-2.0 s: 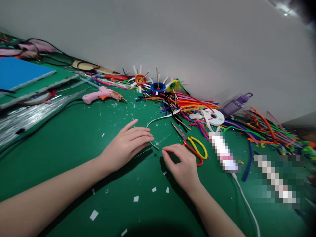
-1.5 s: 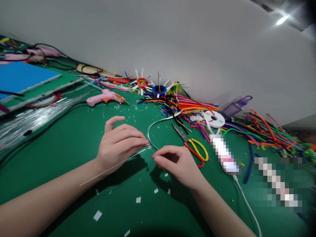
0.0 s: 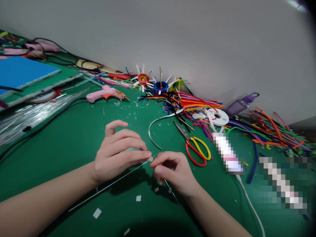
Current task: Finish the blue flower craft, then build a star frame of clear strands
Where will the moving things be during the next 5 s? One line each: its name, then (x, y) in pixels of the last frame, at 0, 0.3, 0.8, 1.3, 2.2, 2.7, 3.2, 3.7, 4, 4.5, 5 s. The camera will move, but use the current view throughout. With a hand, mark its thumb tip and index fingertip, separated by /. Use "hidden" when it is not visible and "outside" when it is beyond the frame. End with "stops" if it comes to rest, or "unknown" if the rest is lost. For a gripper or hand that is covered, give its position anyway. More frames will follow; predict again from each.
crossed clear strands joined with white tape: (151, 159) (151, 159) (152, 160) (154, 159) (153, 143) (150, 144) (150, 144) (150, 145) (149, 149) (148, 155) (150, 162)
left hand: (148, 153)/(150, 156) (147, 153)/(150, 157) (147, 153)/(152, 161) (150, 154)/(153, 157) (146, 139)/(152, 138) (144, 139)/(150, 130) (146, 143)/(152, 139) (147, 147)/(153, 147) (145, 148)/(151, 151) (145, 156)/(145, 159) (145, 160)/(144, 168)
right hand: (153, 172)/(152, 168) (154, 168)/(152, 167) (154, 170)/(152, 168) (155, 168)/(155, 167) (158, 153)/(154, 152) (168, 146)/(166, 145) (169, 144)/(166, 134) (166, 142)/(162, 137) (167, 144)/(161, 142) (166, 149)/(162, 146) (165, 152)/(163, 151)

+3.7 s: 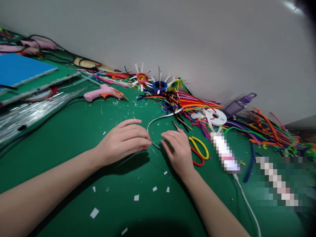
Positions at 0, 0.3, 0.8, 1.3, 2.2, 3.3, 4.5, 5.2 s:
crossed clear strands joined with white tape: (149, 145) (147, 149) (147, 154) (149, 161) (149, 152) (157, 143) stops
left hand: (145, 147)/(151, 146) (144, 148)/(149, 151) (143, 155)/(144, 158) (143, 159)/(142, 167) (139, 151)/(149, 154) (144, 139)/(150, 130) (150, 158)/(156, 129) (147, 144)/(150, 137)
right hand: (165, 142)/(161, 137) (165, 143)/(160, 141) (165, 149)/(160, 145) (163, 152)/(161, 151) (164, 148)/(163, 148) (177, 141)/(174, 130) (157, 155)/(161, 132) (167, 145)/(163, 139)

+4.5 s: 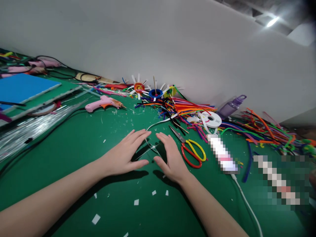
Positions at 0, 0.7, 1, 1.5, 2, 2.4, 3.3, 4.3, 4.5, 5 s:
single clear strand: hidden hidden hidden hidden hidden hidden hidden (145, 130) (151, 120) (147, 112)
left hand: (147, 162)/(152, 134) (144, 148)/(147, 142) (145, 148)/(148, 141) (143, 145)/(147, 138) (141, 143)/(145, 135) (136, 134)/(138, 130) (136, 132)/(140, 132) (131, 136)/(135, 136) (126, 128)/(130, 129) (123, 121)/(126, 122)
right hand: (154, 158)/(156, 137) (162, 149)/(159, 143) (161, 149)/(158, 141) (160, 147)/(157, 138) (165, 145)/(165, 134) (179, 126)/(177, 125) (169, 111)/(171, 117) (166, 120)/(162, 120) (187, 111)/(181, 114) (184, 116)/(183, 113)

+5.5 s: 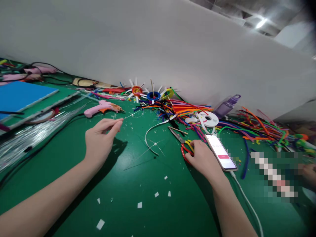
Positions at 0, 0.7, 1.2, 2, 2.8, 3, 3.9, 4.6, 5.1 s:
single clear strand: (134, 114) (141, 118) (144, 115) (137, 75) (142, 117) (145, 122) (147, 126) (145, 127) (144, 128)
scissors with red and yellow handles: (184, 144) (190, 137) (198, 133) (193, 113) (178, 142) (178, 143) (176, 146) (166, 155) (170, 155)
left hand: (122, 123)/(123, 123) (126, 125)/(129, 125) (129, 122)/(131, 121) (105, 75)/(109, 75) (127, 125)/(127, 122) (131, 128)/(132, 125) (131, 131)/(134, 130) (124, 130)/(125, 123) (126, 128)/(126, 130)
right hand: (189, 152)/(191, 147) (195, 147)/(196, 139) (198, 137)/(186, 140) (207, 112)/(178, 119) (174, 145)/(174, 152) (174, 146)/(172, 152) (174, 146)/(173, 157) (156, 165)/(162, 164) (161, 162)/(164, 162)

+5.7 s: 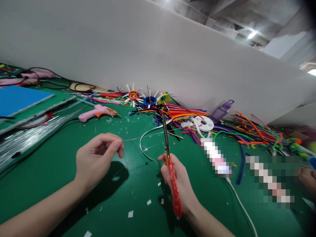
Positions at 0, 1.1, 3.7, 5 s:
left hand: (119, 141)/(120, 146) (125, 141)/(125, 143) (113, 132)/(122, 134) (129, 145)/(128, 149)
right hand: (158, 164)/(159, 163) (158, 164)/(165, 173) (154, 169)/(163, 175) (160, 166)/(159, 171)

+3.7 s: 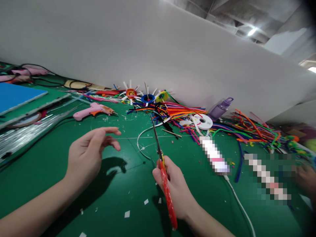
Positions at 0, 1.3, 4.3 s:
left hand: (106, 131)/(116, 133) (123, 145)/(123, 148) (125, 138)/(125, 142)
right hand: (149, 169)/(160, 175) (155, 167)/(156, 171) (158, 165)/(165, 174)

